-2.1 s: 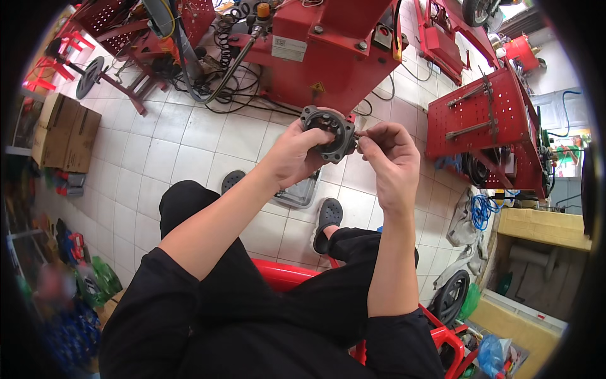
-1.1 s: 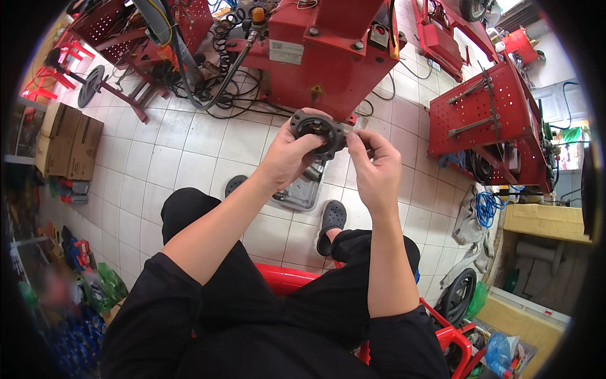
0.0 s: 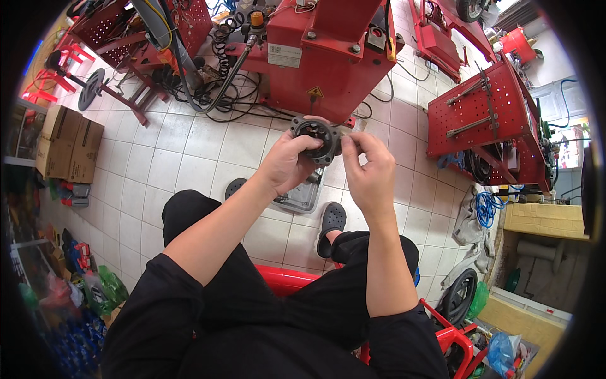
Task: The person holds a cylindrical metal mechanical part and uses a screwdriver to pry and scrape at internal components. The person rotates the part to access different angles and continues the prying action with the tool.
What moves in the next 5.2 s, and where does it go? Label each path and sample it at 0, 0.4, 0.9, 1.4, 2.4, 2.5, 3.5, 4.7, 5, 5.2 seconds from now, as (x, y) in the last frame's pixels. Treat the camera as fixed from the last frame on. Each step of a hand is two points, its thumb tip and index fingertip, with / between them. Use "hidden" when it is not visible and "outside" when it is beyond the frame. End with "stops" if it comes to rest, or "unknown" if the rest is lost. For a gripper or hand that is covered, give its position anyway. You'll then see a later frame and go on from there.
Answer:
cylindrical metal housing: (315, 139) (316, 140) (316, 139) (316, 141) (316, 144) (315, 143) (301, 113) (269, 95) stops
long screwdriver with yellow and red handle: (389, 31) (389, 31) (389, 31) (389, 31) (389, 31) (389, 31) (400, 45) (406, 124) stops
left hand: (316, 141)/(326, 124) (316, 142)/(326, 125) (318, 144)/(326, 125) (319, 144)/(326, 125) (319, 144)/(327, 127) (318, 145)/(327, 128) (296, 113)/(303, 98) (264, 90)/(277, 83) stops
right hand: (347, 141)/(348, 142) (347, 144)/(347, 141) (344, 145)/(344, 142) (346, 144)/(343, 139) (346, 144)/(348, 145) (346, 144)/(348, 145) (396, 55)/(401, 68) (482, 171)/(468, 155) stops

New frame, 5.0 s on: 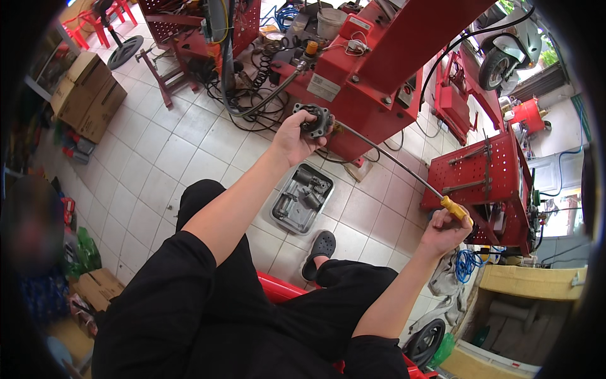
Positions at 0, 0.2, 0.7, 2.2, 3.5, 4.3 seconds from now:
cylindrical metal housing: (314, 121) (315, 122) (316, 123) (328, 146) (338, 170) (338, 171)
long screwdriver with yellow and red handle: (415, 175) (415, 174) (415, 176) (436, 196) (448, 233) (445, 245)
left hand: (312, 116)/(324, 113) (312, 117)/(324, 115) (314, 118)/(325, 116) (325, 141)/(336, 141) (335, 163)/(348, 170) (337, 165)/(345, 169)
right hand: (468, 218)/(458, 205) (468, 218)/(458, 205) (468, 218)/(457, 206) (469, 218)/(469, 201) (431, 220)/(434, 210) (422, 225)/(426, 216)

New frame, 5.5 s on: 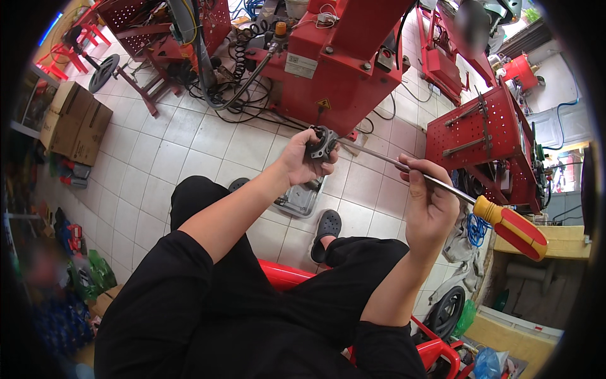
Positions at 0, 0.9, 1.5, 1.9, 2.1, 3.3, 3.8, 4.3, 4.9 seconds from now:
cylindrical metal housing: (322, 143) (320, 140) (321, 135) (311, 129) (311, 130) (310, 125) (306, 123) (305, 116) (306, 118)
long screwdriver with yellow and red handle: (445, 187) (447, 175) (437, 161) (387, 158) (344, 185) (313, 222) (315, 215) (317, 207) (361, 152)
left hand: (318, 137)/(332, 140) (316, 134)/(330, 137) (315, 128)/(330, 126) (316, 117)/(321, 121) (317, 120)/(320, 124) (307, 113)/(319, 119) (302, 112)/(315, 117) (304, 103)/(313, 108) (297, 101)/(312, 109)
right hand: (416, 171)/(415, 162) (423, 160)/(418, 156) (450, 156)/(438, 152) (383, 151)/(377, 144) (327, 182)/(336, 184) (298, 217)/(297, 219) (299, 212)/(299, 215) (306, 207)/(307, 208) (349, 131)/(351, 127)

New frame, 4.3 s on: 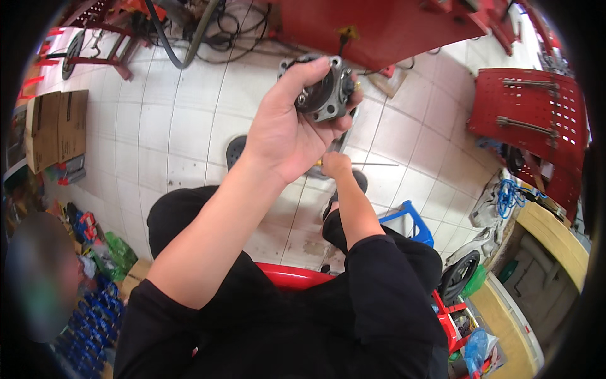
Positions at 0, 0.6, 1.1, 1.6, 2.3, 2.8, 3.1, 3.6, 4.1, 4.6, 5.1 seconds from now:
cylindrical metal housing: (319, 88) (319, 122) (352, 157) (348, 154) (348, 167) (351, 162) (363, 187) (366, 186) (366, 188) (357, 172) (355, 166)
long screwdriver with yellow and red handle: (341, 164) (431, 207) (418, 224) (419, 209) (404, 203) (521, 356) outside outside outside outside (513, 377)
left hand: (315, 61)/(338, 67) (290, 78)/(334, 97) (342, 109)/(376, 130) (344, 111)/(357, 125) (348, 121)/(382, 137) (336, 117)/(356, 150) (362, 146)/(373, 177) (365, 148)/(375, 178) (365, 151)/(375, 181) (348, 133)/(371, 166) (346, 129)/(367, 161)
right hand: (327, 165)/(329, 164) (423, 164)/(428, 151) (379, 197)/(383, 190) (380, 198)/(384, 180) (375, 195)/(373, 187) unknown

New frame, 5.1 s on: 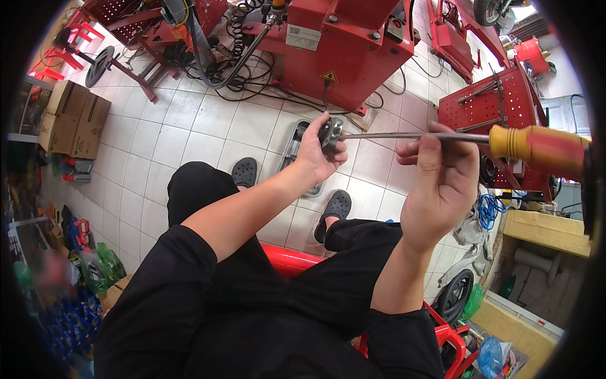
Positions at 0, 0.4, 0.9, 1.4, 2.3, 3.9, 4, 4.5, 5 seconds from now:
cylindrical metal housing: (330, 135) (330, 134) (329, 133) (329, 132) (329, 134) (345, 152) (341, 152) (343, 159) (343, 158)
long screwdriver with yellow and red handle: (466, 138) (466, 139) (466, 139) (468, 139) (467, 139) (456, 248) (454, 243) (431, 271) (431, 266)
left hand: (323, 112)/(338, 131) (323, 112)/(337, 130) (323, 111)/(336, 130) (322, 110)/(335, 129) (324, 112)/(333, 130) (346, 129)/(350, 147) (344, 130)/(347, 146) (351, 136)/(350, 152) (351, 135)/(350, 151)
right hand: (429, 139)/(433, 124) (425, 139)/(424, 123) (411, 137)/(413, 124) (411, 139)/(407, 123) (403, 134)/(407, 127) (446, 348)/(532, 241) (448, 344)/(535, 255) outside/(454, 348) (452, 374)/(459, 337)

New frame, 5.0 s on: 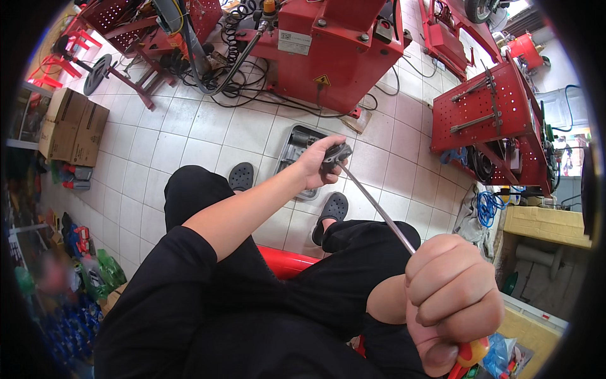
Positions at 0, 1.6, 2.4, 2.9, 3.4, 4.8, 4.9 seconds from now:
cylindrical metal housing: (335, 158) (339, 160) (316, 153) (316, 156) (321, 150) (331, 128) (330, 127)
long screwdriver with yellow and red handle: (414, 253) (426, 269) (394, 187) (400, 167) (432, 174) (391, 135) (386, 131)
left hand: (342, 136)/(341, 151) (350, 139)/(346, 155) (323, 135)/(322, 150) (323, 139)/(323, 155) (325, 131)/(326, 146) (314, 107)/(341, 114) (313, 107)/(340, 113)
right hand: (442, 365)/(449, 327) (442, 376)/(447, 350) (382, 205)/(400, 201) (386, 143)/(399, 149) (450, 188)/(452, 165) (391, 107)/(389, 121) (387, 108)/(381, 119)

